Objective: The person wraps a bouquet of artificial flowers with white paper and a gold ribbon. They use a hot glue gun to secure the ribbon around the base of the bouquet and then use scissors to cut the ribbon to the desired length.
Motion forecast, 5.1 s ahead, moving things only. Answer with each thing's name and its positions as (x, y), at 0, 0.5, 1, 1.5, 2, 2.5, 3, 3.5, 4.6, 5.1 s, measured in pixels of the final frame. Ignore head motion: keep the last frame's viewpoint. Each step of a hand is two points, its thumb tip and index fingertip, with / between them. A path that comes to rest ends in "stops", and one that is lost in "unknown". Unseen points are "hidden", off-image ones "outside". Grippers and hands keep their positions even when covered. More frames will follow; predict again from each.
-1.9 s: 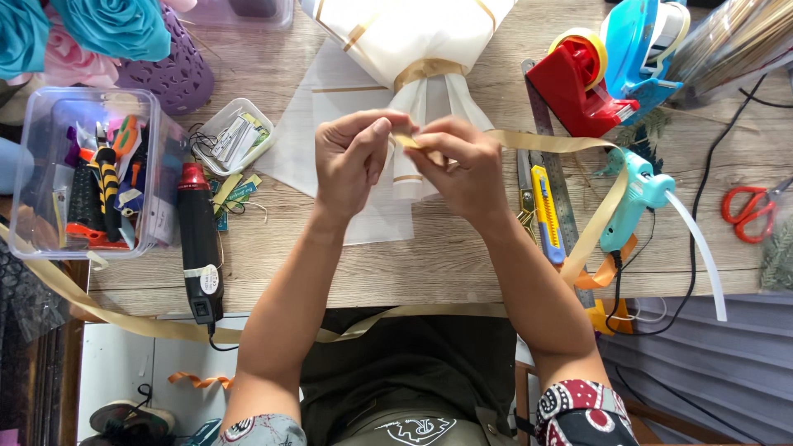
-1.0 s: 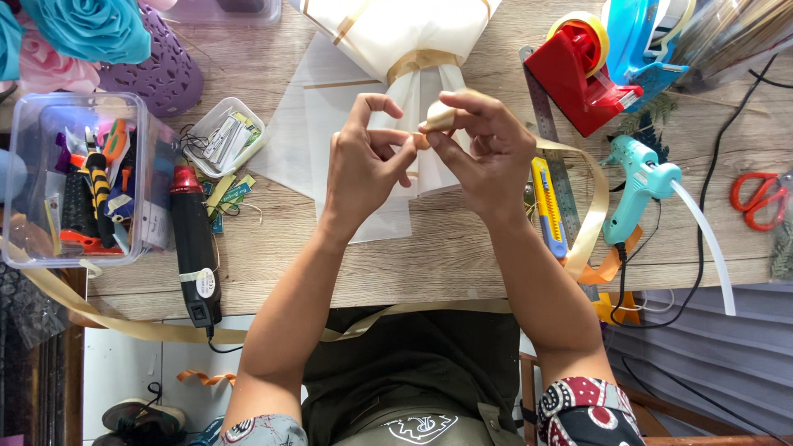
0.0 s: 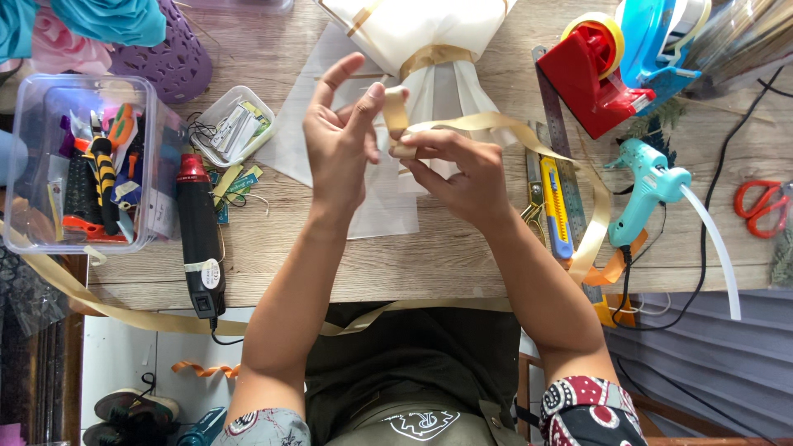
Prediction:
long gold satin ribbon: (458, 123) (420, 127) (453, 126) (473, 103) (386, 129) (429, 133) (462, 123) (427, 107) (340, 157) (402, 185)
left hand: (380, 86)/(364, 61) (410, 109)/(369, 61) (444, 156)/(435, 99) (421, 111)/(420, 79) (324, 71)/(289, 50) (423, 123)/(408, 92) (445, 143)/(455, 147) (415, 117)/(412, 89) (406, 112)/(385, 58) (429, 129)/(425, 90)
right hand: (403, 158)/(404, 140) (444, 125)/(446, 109) (464, 107)/(463, 102) (475, 122)/(478, 118) (424, 149)/(423, 130) (414, 151)/(436, 161) (476, 108)/(466, 88) (451, 155)/(460, 136) (367, 225)/(388, 225) (426, 179)/(425, 167)

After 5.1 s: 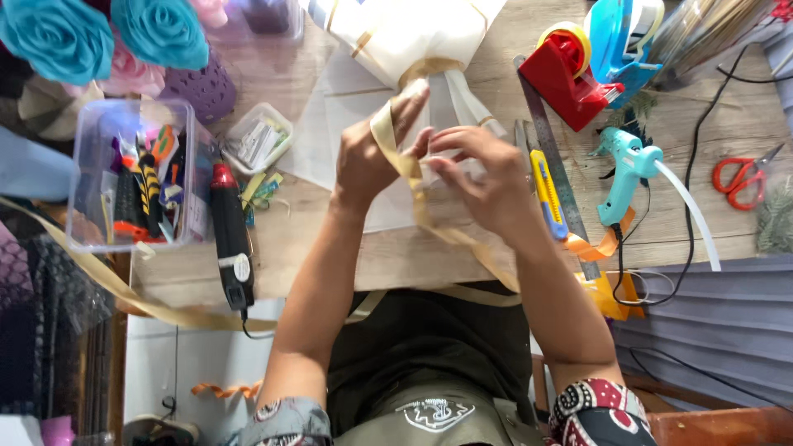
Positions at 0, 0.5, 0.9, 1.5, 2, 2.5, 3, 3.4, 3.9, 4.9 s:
long gold satin ribbon: (409, 171) (392, 144) (468, 103) (419, 146) (469, 105) (417, 99) (450, 73) (401, 110) (402, 110) (431, 94)
left hand: (429, 125)/(423, 91) (432, 134)/(434, 96) (450, 151)/(457, 137) (414, 128)/(431, 105) (414, 123)/(414, 114) (378, 98)/(383, 83) (407, 121)/(411, 137) (386, 94)/(393, 93) (362, 87)/(367, 93) (418, 107)/(394, 80)
right hand: (429, 162)/(427, 153) (394, 195)/(406, 185) (506, 71)/(507, 81) (450, 194)/(431, 185) (519, 75)/(522, 82) (432, 111)/(429, 109) (454, 107)/(452, 99) (425, 121)/(422, 118) (425, 130)/(425, 116) (432, 111)/(429, 116)

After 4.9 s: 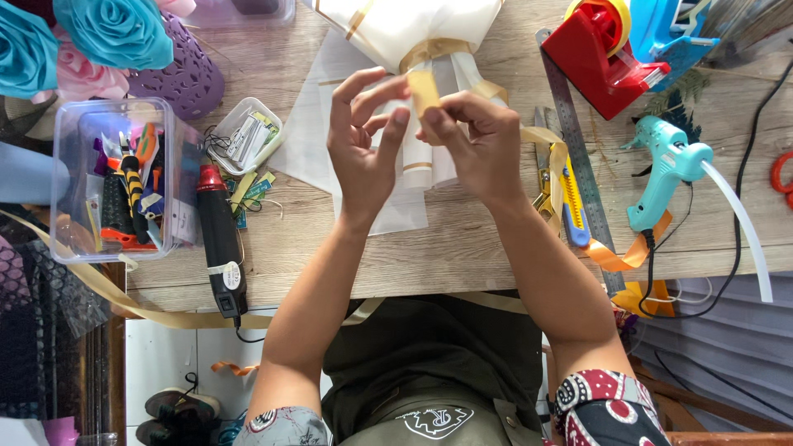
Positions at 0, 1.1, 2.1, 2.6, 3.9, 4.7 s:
long gold satin ribbon: (424, 92) (454, 86) (445, 97) (418, 113) (441, 121) (417, 112)
left hand: (406, 110)/(380, 75) (409, 117)/(430, 108) (429, 125)/(402, 127) (396, 101)/(367, 115) (419, 131)/(375, 138) (400, 104)/(400, 101)
right hand: (426, 112)/(425, 115) (442, 97)/(452, 90) (430, 108)/(453, 67) (411, 126)/(435, 100) (447, 115)/(448, 110) (457, 103)/(439, 86)

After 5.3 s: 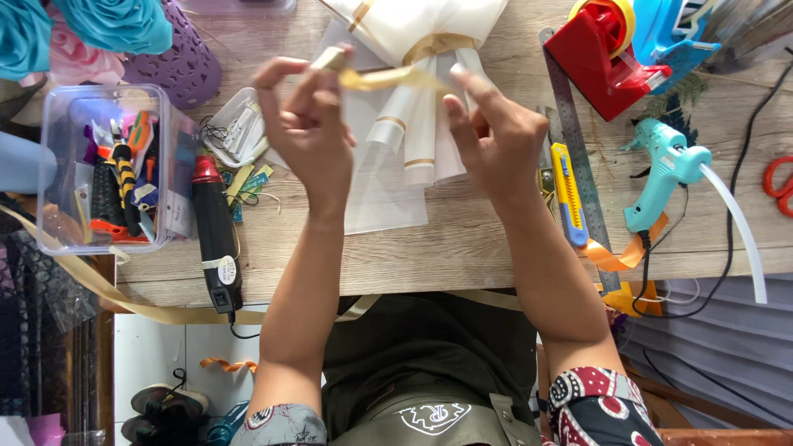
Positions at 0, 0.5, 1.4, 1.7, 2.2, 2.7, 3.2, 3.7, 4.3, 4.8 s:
long gold satin ribbon: (378, 79) (422, 131) (381, 151) (360, 109) (418, 149) (457, 109) (407, 123) (521, 76) (485, 222) (492, 206)
left hand: (328, 84)/(303, 73) (423, 129)/(400, 104) (353, 87)/(332, 91) (323, 68)/(311, 72) (411, 126)/(425, 119) (447, 144)/(460, 129) (375, 107)/(391, 109) (437, 31)/(436, 18) (598, 37)/(542, 98) (553, 73)/(527, 101)
right hand: (451, 101)/(457, 70) (419, 159)/(433, 161) (402, 211)/(407, 211) (407, 172)/(410, 174) (424, 164)/(432, 170) (477, 88)/(472, 61) (433, 152)/(432, 151) (471, 233)/(484, 223) (673, 30)/(613, 35) (486, 167)/(514, 150)

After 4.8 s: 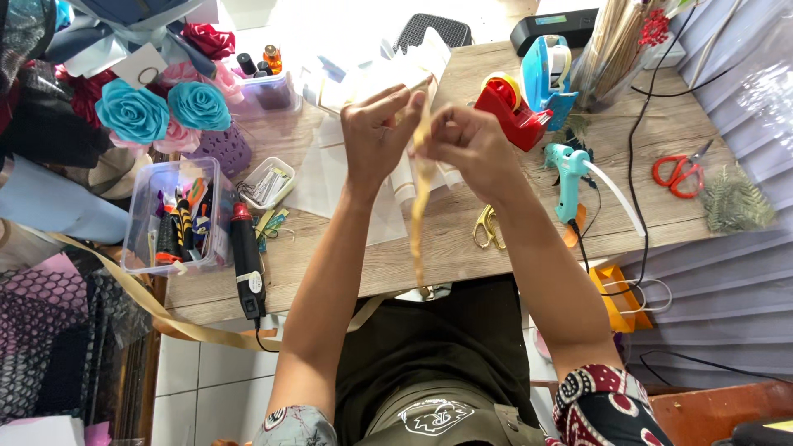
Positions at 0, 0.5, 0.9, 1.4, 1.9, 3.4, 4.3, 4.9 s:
long gold satin ribbon: (421, 167) (430, 161) (418, 166) (414, 172) (410, 181) (421, 177) (430, 162) (424, 165)
left hand: (428, 93)/(424, 109) (398, 150)/(396, 137) (378, 119)/(376, 87) (397, 115)/(354, 55) (405, 140)/(380, 62) (418, 234)/(424, 156) (432, 214)/(439, 126) (424, 211)/(435, 129)
right hand: (414, 147)/(426, 136) (460, 227)/(470, 219) (470, 248)/(482, 248) (469, 262)/(481, 257) (447, 277)/(445, 275) (462, 184)/(465, 159) (455, 157)/(445, 135) (445, 143)/(447, 133)

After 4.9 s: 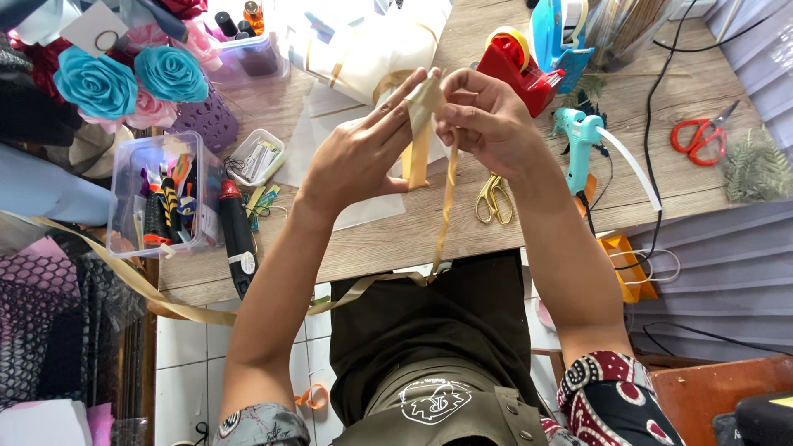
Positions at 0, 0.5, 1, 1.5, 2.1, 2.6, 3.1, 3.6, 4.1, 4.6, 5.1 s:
long gold satin ribbon: (420, 136) (401, 73) (405, 85) (410, 97) (404, 81) (382, 110) (412, 147) (451, 161) (396, 76) (390, 96) (416, 102)
left hand: (423, 187)/(432, 96) (412, 135)/(383, 44) unknown
right hand: (444, 111)/(445, 100) (440, 155)/(471, 154) (470, 164)/(491, 171) (442, 52)/(435, 67) (431, 151)/(445, 147) (431, 219)/(448, 218) (454, 131)/(465, 146) (461, 83)/(445, 65) (518, 63)/(513, 58) (458, 129)/(452, 87) (435, 94)/(433, 86)

